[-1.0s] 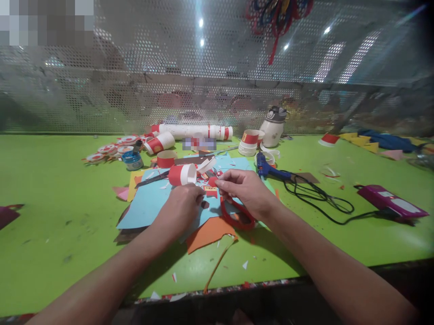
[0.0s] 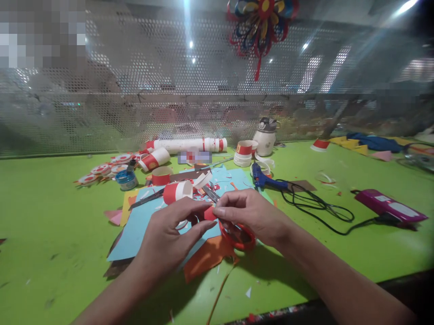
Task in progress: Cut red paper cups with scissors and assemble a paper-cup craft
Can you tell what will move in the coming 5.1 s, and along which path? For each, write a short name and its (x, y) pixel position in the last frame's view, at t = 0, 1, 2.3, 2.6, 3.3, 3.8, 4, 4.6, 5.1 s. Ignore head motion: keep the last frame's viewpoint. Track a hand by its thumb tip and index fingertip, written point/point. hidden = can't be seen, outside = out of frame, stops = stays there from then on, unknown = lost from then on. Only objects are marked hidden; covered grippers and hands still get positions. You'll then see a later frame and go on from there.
small red paper hexagon: (210, 213) (210, 213) (215, 202) (210, 209) (212, 208) (220, 197) (220, 197) (204, 225) (203, 229)
white round paper cup base: (182, 224) (182, 224) (182, 224) (182, 224) (176, 229) (203, 222) (193, 209) (201, 229) (199, 231)
left hand: (212, 221)/(215, 210) (213, 221)/(214, 214) (166, 177)/(167, 177) unknown
right hand: (212, 210)/(220, 219) (213, 211)/(219, 221) (216, 201)/(223, 208) (212, 208)/(220, 214) (214, 208)/(220, 212) (222, 197)/(228, 200) (222, 197)/(227, 200) (208, 222)/(213, 228) (209, 228)/(210, 233)

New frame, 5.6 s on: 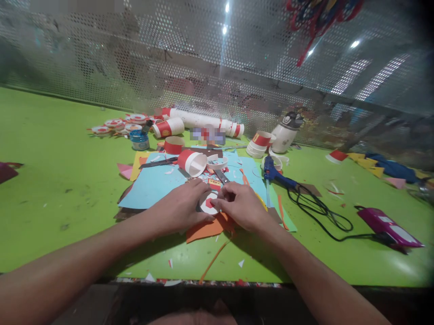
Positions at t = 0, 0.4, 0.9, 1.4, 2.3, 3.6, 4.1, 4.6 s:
small red paper hexagon: (210, 203) (211, 199) (213, 199) (213, 197) (210, 198) (202, 173) (211, 173) (207, 177)
white round paper cup base: (210, 203) (211, 200) (214, 199) (214, 197) (211, 198) (203, 173) (211, 174) (208, 177)
left hand: (212, 215)/(214, 197) (214, 212)/(215, 194) (214, 210)/(220, 180) (215, 195)/(213, 195) (216, 199)/(214, 192) (207, 177)/(210, 170) (215, 177)/(217, 169) (212, 181)/(214, 172)
right hand: (214, 200)/(222, 203) (222, 186)/(221, 180) (215, 198)/(213, 180) (214, 197)/(213, 181) (211, 197)/(210, 183) (274, 164)/(273, 162) (273, 173)/(275, 167) (274, 172)/(276, 167)

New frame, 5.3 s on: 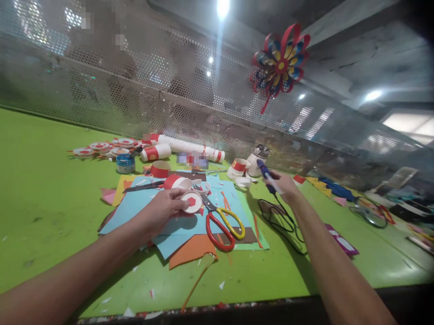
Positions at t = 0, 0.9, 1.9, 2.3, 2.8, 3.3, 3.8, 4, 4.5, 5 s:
small red paper hexagon: (191, 202) (190, 199) (192, 204) (185, 210) (187, 210) (183, 210) (183, 208) (185, 208) (181, 212) (181, 211)
blue hot glue gun: (266, 174) (240, 181) (236, 190) (236, 190) (233, 194) (228, 196) stops
left hand: (196, 205)/(198, 196) (192, 204)/(196, 196) (196, 203)/(196, 196) (195, 201)/(191, 194) (192, 208)/(192, 195) stops
right hand: (260, 175)/(261, 173) (240, 190)/(235, 195) (238, 200)/(233, 207) (237, 200)/(231, 207) (234, 204)/(231, 213) (228, 208)/(228, 216) stops

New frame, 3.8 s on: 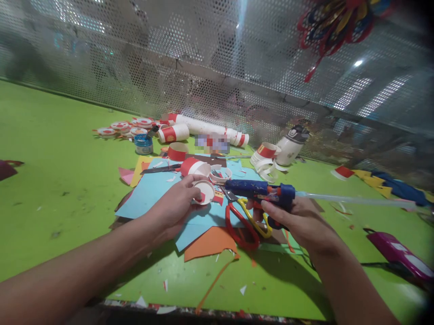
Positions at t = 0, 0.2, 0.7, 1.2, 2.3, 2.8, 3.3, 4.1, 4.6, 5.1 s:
blue hot glue gun: (263, 191) (260, 193) (260, 192) (261, 192) (250, 198) (246, 204) stops
left hand: (206, 198)/(210, 183) (209, 197)/(213, 182) (206, 201)/(208, 184) (207, 198)/(208, 184) (208, 199)/(213, 184) (210, 201)/(219, 184) stops
right hand: (258, 204)/(256, 217) (256, 205)/(253, 214) (254, 204)/(252, 214) (255, 204)/(254, 217) (248, 212)/(242, 213) (245, 215)/(241, 222) (246, 215)/(253, 233) stops

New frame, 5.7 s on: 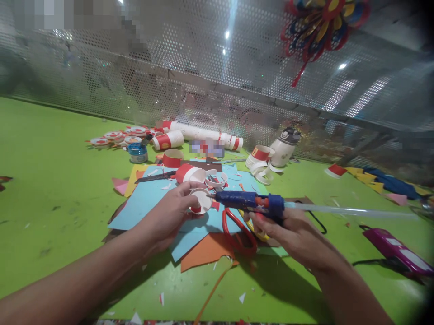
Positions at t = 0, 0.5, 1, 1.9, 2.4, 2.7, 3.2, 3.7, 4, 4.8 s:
small red paper hexagon: (196, 209) (196, 210) (193, 207) (198, 211) (203, 216) (208, 211) (215, 209) (212, 213) (211, 213) (208, 212)
white round paper cup base: (201, 201) (200, 203) (198, 200) (201, 204) (205, 207) (207, 206) (209, 212) stops
blue hot glue gun: (253, 202) (275, 177) (272, 180) (271, 185) stops
left hand: (204, 205)/(209, 190) (205, 206)/(209, 192) (202, 203)/(206, 190) (205, 211)/(211, 192) (209, 213)/(212, 194) (206, 211)/(214, 194) (209, 215)/(222, 201) (213, 217)/(225, 202) (212, 218)/(224, 202) (210, 210)/(217, 202)
right hand: (251, 216)/(255, 228) (267, 182)/(272, 178) (271, 185)/(274, 179) (211, 216)/(207, 215) (211, 215)/(206, 219) (217, 211)/(212, 217) (221, 208)/(219, 213) (219, 210)/(217, 216) (218, 209)/(217, 215) (223, 213)/(218, 214)

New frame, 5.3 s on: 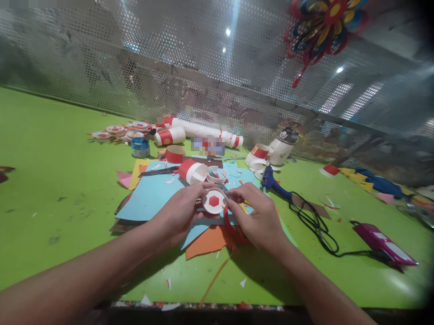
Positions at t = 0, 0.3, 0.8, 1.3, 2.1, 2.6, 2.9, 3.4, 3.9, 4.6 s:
left hand: (213, 191)/(222, 188) (215, 191)/(225, 185) (217, 191)/(229, 186) (218, 192)/(228, 187) (215, 190)/(227, 185) (213, 186)/(225, 182) (211, 184)/(223, 181) (209, 183)/(220, 182) (214, 194)/(222, 183) (228, 221)/(232, 190)
right hand: (230, 198)/(226, 199) (230, 192)/(231, 185) (222, 199)/(226, 181) (222, 199)/(226, 180) (233, 189)/(229, 181) (232, 205)/(223, 192) (216, 217)/(216, 196) (216, 219)/(214, 200) (223, 212)/(219, 192) (225, 199)/(223, 196)

